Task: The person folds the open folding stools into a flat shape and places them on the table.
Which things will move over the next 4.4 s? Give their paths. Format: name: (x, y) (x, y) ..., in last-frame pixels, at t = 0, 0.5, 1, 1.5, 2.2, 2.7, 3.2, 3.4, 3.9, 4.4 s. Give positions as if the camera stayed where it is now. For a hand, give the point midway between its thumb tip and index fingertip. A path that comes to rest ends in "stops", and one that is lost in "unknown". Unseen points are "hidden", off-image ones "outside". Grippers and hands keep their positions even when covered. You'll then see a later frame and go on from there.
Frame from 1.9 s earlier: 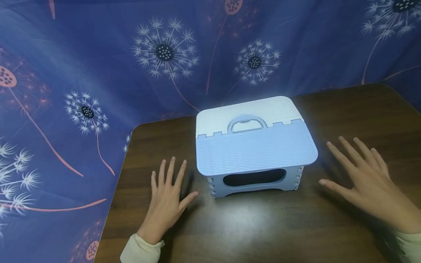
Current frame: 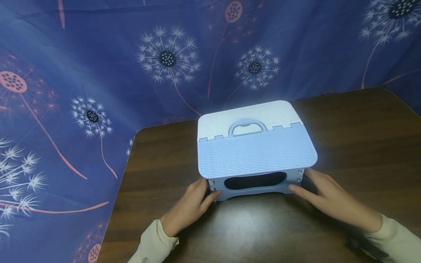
left hand: (224, 183) (225, 185) (224, 191) (224, 189) (224, 189) (223, 193) stops
right hand: (297, 173) (293, 174) (297, 179) (301, 181) (302, 185) (299, 181) stops

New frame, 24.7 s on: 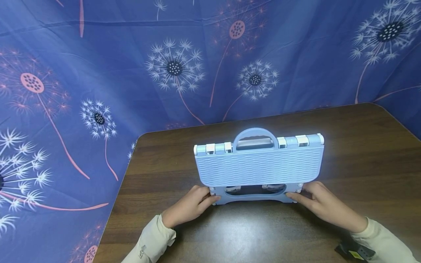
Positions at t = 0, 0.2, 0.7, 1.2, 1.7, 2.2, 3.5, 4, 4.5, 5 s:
left hand: (224, 199) (224, 200) (218, 204) stops

